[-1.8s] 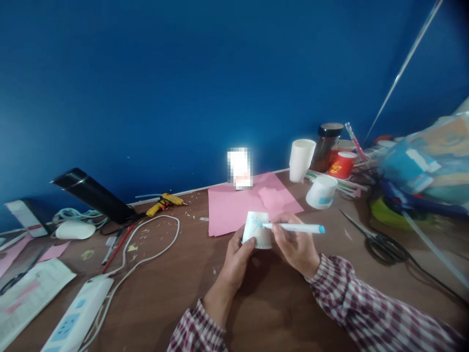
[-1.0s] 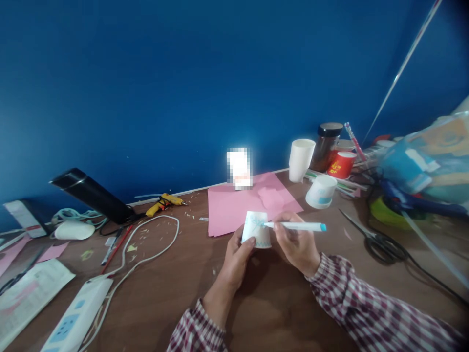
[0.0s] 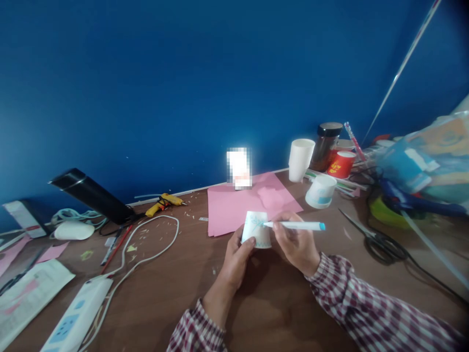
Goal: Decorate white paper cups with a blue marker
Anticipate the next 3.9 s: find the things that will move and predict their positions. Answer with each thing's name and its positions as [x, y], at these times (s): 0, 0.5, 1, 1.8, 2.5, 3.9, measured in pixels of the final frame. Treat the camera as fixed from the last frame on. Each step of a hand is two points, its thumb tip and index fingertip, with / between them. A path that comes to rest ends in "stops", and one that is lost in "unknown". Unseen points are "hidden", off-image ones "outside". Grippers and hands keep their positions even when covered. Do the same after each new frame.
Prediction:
white marker with blue end: [294, 225] [294, 225] [298, 223] [291, 235] [290, 231] [291, 228]
right hand: [275, 222]/[274, 226] [275, 223]/[274, 226] [279, 220]/[277, 224] [270, 232]/[268, 232] [270, 228]/[268, 227] [272, 226]/[270, 229]

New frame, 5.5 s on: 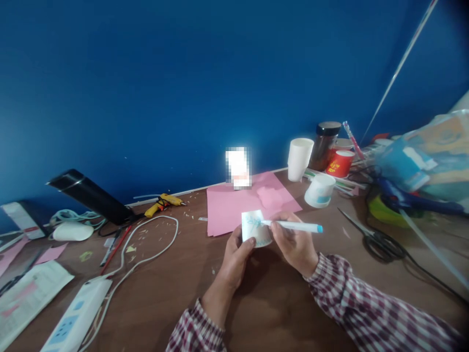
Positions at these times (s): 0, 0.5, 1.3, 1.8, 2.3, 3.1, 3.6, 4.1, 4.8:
white paper cup with blue pattern: [256, 228] [255, 228] [244, 222] [245, 222] [244, 221] [258, 226] [255, 227] [238, 243] [247, 220]
white marker with blue end: [292, 225] [294, 226] [276, 233] [274, 232] [274, 231] [285, 227] [279, 234] [286, 231] [277, 230]
left hand: [255, 237]/[254, 222] [255, 236]/[255, 222] [246, 233]/[245, 215] [252, 235]/[246, 216] [256, 236]/[227, 211] [255, 241]/[241, 219] [238, 226]/[242, 226] [231, 227]/[236, 225] [240, 228]/[244, 226]
right hand: [272, 222]/[271, 223] [274, 224]/[272, 227] [261, 230]/[261, 217] [264, 230]/[260, 215] [260, 232]/[260, 215] [267, 228]/[274, 205] [261, 240]/[265, 216] [271, 231]/[271, 210] [257, 236]/[263, 212]

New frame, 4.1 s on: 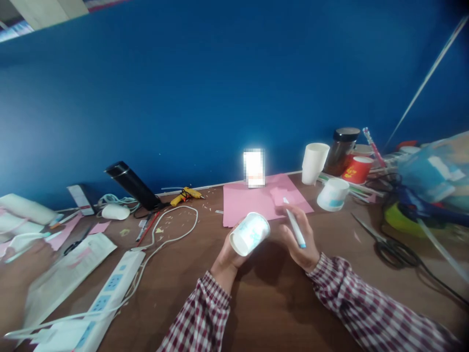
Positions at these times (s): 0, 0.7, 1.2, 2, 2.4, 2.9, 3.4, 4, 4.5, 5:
white paper cup with blue pattern: [250, 234] [259, 215] [265, 211] [214, 209] [214, 201] [211, 198] stops
white marker with blue end: [295, 226] [286, 225] [289, 221] [282, 228] [282, 227] [281, 227] [295, 218] [289, 223] hidden hidden
left hand: [245, 219]/[249, 219] [252, 222]/[256, 220] [260, 221]/[257, 217] [218, 210]/[206, 202] [218, 202]/[207, 194] [215, 200]/[203, 192] [242, 197]/[242, 191] [312, 192]/[313, 185] [353, 188]/[338, 172] [349, 180]/[333, 163]
right hand: [281, 225]/[283, 207] [268, 229]/[275, 208] [271, 223]/[279, 204] [268, 229]/[271, 211] [270, 227]/[271, 213] [270, 226]/[270, 212] [286, 211]/[281, 206] [284, 210]/[280, 203] unknown

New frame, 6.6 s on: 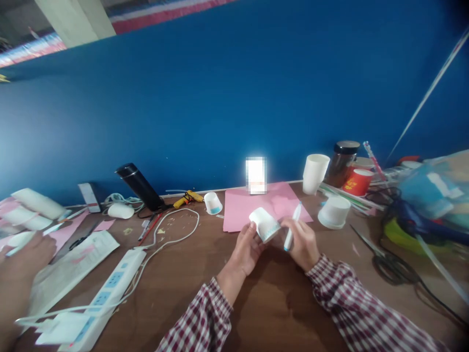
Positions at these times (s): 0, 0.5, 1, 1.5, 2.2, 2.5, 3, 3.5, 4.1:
white marker with blue end: [292, 228] [286, 238] [286, 241] [283, 240] [295, 243] [292, 245] [291, 247] stops
white paper cup with blue pattern: [265, 225] [262, 226] [255, 225] [256, 226] [260, 227] [259, 226] [260, 231] stops
left hand: [256, 222]/[262, 222] [253, 224]/[257, 222] [248, 225]/[259, 224] [255, 229]/[261, 225] [260, 231]/[265, 224] [255, 226]/[266, 228] [250, 222]/[263, 228] [250, 223]/[259, 235] [248, 222]/[261, 234]
right hand: [284, 228]/[281, 228] [273, 237]/[270, 234] [272, 239]/[272, 228] [269, 240]/[268, 229] [282, 238]/[273, 233] [281, 239]/[276, 234] [278, 242]/[272, 238] [271, 243]/[270, 248] [271, 242]/[270, 245]

